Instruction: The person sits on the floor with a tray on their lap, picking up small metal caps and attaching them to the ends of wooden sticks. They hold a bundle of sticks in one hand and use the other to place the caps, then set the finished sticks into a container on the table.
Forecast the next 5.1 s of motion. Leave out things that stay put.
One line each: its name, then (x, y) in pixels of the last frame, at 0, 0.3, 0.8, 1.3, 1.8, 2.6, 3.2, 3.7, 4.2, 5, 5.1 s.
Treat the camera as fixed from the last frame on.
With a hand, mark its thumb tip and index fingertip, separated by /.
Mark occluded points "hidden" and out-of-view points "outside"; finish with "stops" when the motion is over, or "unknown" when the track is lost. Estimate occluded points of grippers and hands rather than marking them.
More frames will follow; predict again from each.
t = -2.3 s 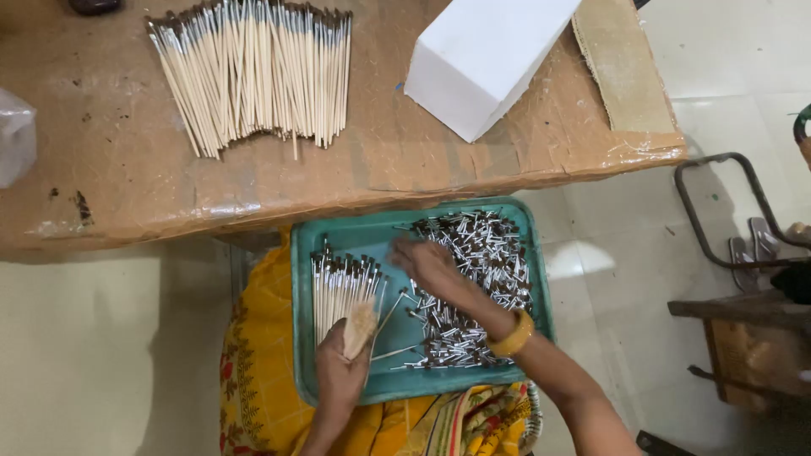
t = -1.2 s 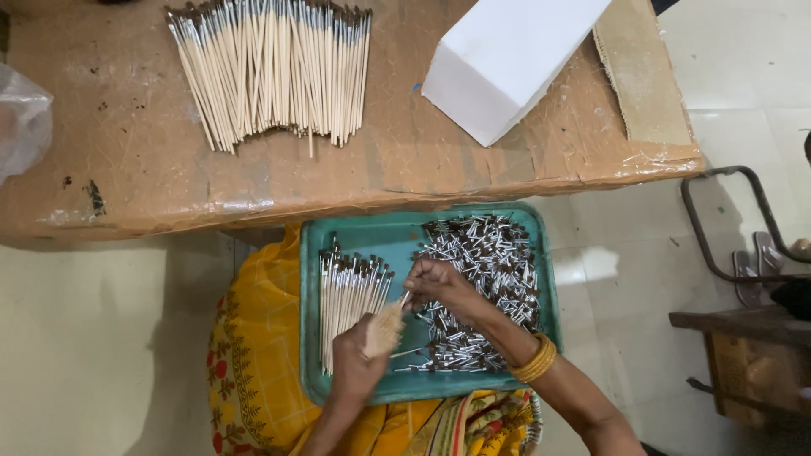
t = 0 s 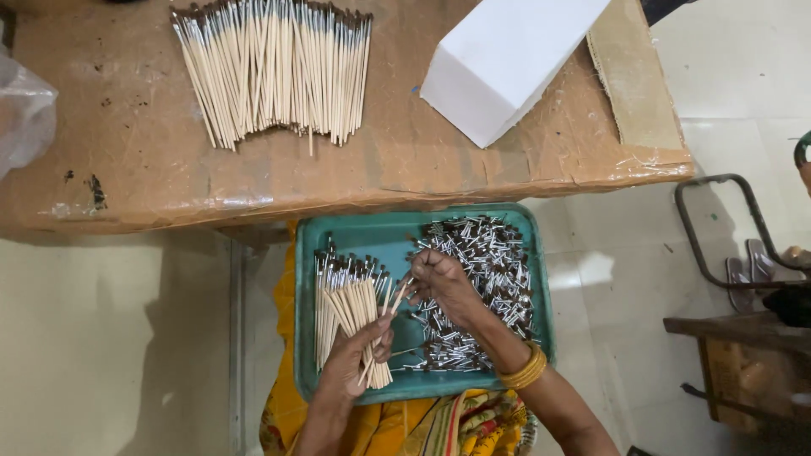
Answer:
metal cap with bristles: hidden hidden hidden (415, 239) (420, 277) hidden hidden hidden hidden hidden hidden
left hand: (384, 322)/(388, 314) (392, 323)/(389, 317) (375, 333)/(371, 322) (386, 323)/(387, 314) (390, 319)/(397, 311) (366, 340)/(369, 329) (377, 327)/(380, 320) (376, 321)/(375, 322) (384, 320)/(388, 309) (390, 326)/(393, 320) (397, 330)/(398, 322)
right hand: (417, 266)/(414, 271) (416, 278)/(416, 283) (427, 254)/(416, 250) (425, 246)/(428, 238) (427, 264)/(427, 267) (419, 260)/(406, 246) (411, 257)/(411, 255) (418, 268)/(411, 245) (417, 259)/(411, 261) (418, 277)/(414, 278) (418, 281)/(420, 283)

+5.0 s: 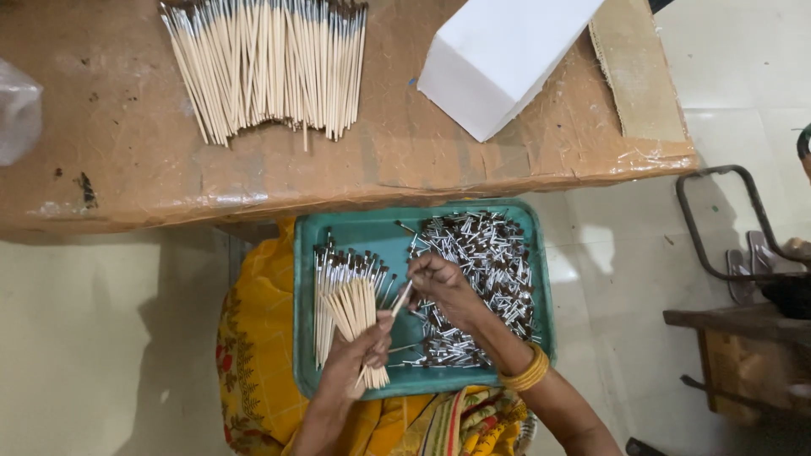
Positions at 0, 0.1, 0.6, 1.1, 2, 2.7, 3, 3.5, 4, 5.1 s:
bundle of wooden sticks: (359, 324) (362, 328) (356, 325) (354, 321) (347, 319) (347, 321) (359, 324) (377, 334) (349, 328) (342, 328)
left hand: (386, 327)/(389, 320) (393, 330)/(394, 322) (372, 333)/(369, 323) (380, 320)/(384, 308) (358, 325)/(357, 309) (372, 321)/(377, 313) (383, 322)/(387, 314) (371, 337)/(370, 321) (372, 330)/(374, 329) (361, 331)/(367, 324)
right hand: (414, 276)/(409, 277) (414, 280)/(416, 282) (421, 253)/(411, 244) (413, 259)/(412, 262) (382, 366)/(375, 354) (403, 266)/(401, 265) (420, 266)/(419, 270) (405, 291)/(406, 302) (405, 281)/(403, 278) (413, 255)/(409, 247)

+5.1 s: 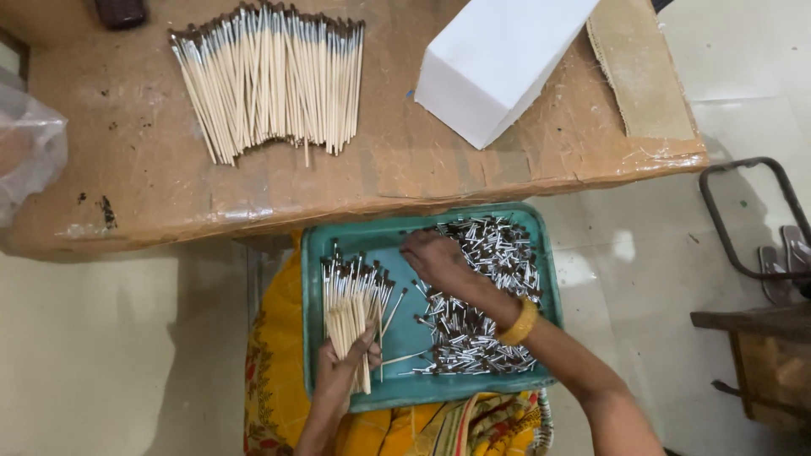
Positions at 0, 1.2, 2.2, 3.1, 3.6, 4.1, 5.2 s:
bundle of wooden sticks: (350, 331) (365, 330) (402, 330) (367, 325) (376, 327) (371, 328) (335, 328)
left hand: (368, 333)/(374, 327) (392, 328)/(393, 321) (400, 342)/(400, 326) (398, 324)/(396, 319) (405, 333)/(405, 324) (373, 332)/(375, 314) (354, 327)/(355, 312)
right hand: (419, 258)/(415, 250) (427, 271)/(429, 280) (405, 242)/(413, 246) (420, 283)/(421, 290) (423, 284)/(425, 290) (399, 357)/(395, 347) (427, 243)/(427, 237)

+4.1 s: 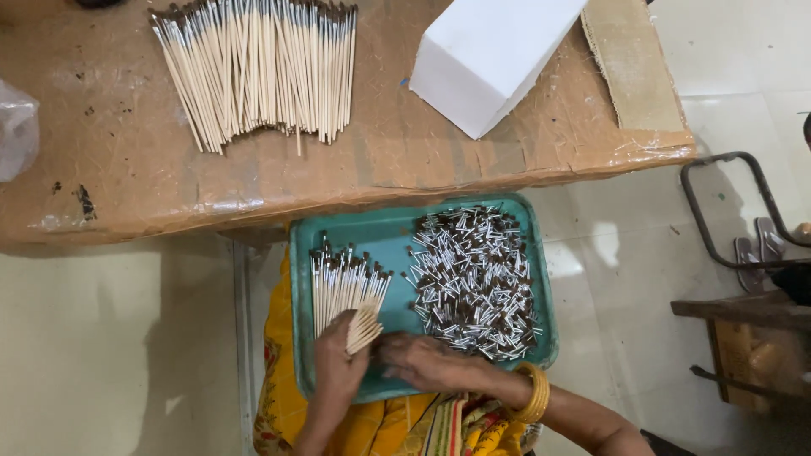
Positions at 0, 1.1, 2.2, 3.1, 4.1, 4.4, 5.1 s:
bundle of wooden sticks: (362, 329) (325, 330) (381, 332) (376, 337) (379, 336) (405, 338) (427, 335)
left hand: (364, 334)/(366, 315) (344, 328)/(346, 313) (395, 341)/(394, 323) (409, 341)/(411, 326) (414, 337)/(413, 322) (409, 340)/(413, 313) (430, 314)/(429, 299)
right hand: (391, 358)/(386, 348) (419, 242)/(419, 237) (425, 277)/(425, 283) (449, 262)/(450, 270) (442, 285)/(444, 287) (434, 281)/(434, 287) (447, 261)/(455, 267)

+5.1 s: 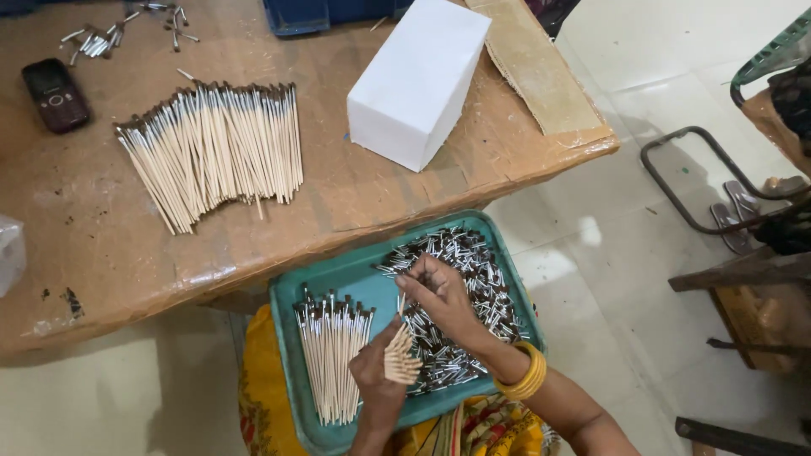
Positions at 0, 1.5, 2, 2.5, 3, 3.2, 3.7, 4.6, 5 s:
bundle of wooden sticks: (399, 357) (356, 354) (347, 357) (346, 362) (356, 362) (359, 364) (345, 371) (358, 358) (358, 356)
left hand: (399, 336)/(395, 323) (348, 356)/(347, 347) (364, 357)/(364, 355) (368, 353)/(367, 350) (381, 356)/(379, 349) (388, 357)/(384, 352) (347, 382)/(339, 358) (381, 348)/(385, 341) (383, 347)/(386, 339)
right hand: (401, 284)/(409, 288) (402, 295)/(399, 298) (406, 282)/(400, 272) (393, 278)/(394, 273) (402, 290)/(403, 296) (401, 300)/(404, 305) (389, 300)/(382, 286) (405, 288)/(403, 291) (402, 296)/(406, 300)

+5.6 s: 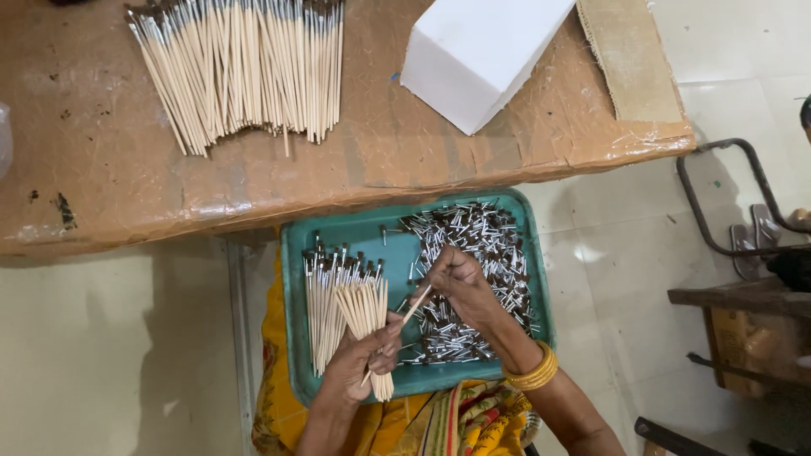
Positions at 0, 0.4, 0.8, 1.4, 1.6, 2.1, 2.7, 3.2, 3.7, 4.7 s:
bundle of wooden sticks: (367, 328) (380, 332) (336, 327) (354, 324) (353, 323) (352, 333) (338, 336) (328, 328) (350, 331) (356, 334)
left hand: (393, 327)/(398, 320) (380, 333)/(377, 320) (358, 328)/(364, 330) (384, 324)/(386, 313) (387, 325)/(387, 320) (384, 328)/(390, 319) (352, 337)/(354, 321) (349, 321)/(350, 321) (372, 326)/(378, 315) (389, 330)/(391, 317)
right hand: (436, 274)/(437, 278) (406, 277)/(406, 282) (389, 241)/(378, 228) (419, 264)/(418, 271) (414, 275)/(413, 280) (408, 273)/(411, 274) (420, 245)/(403, 234) (408, 226)/(404, 215) (408, 260)/(406, 267) (410, 272)/(414, 274)

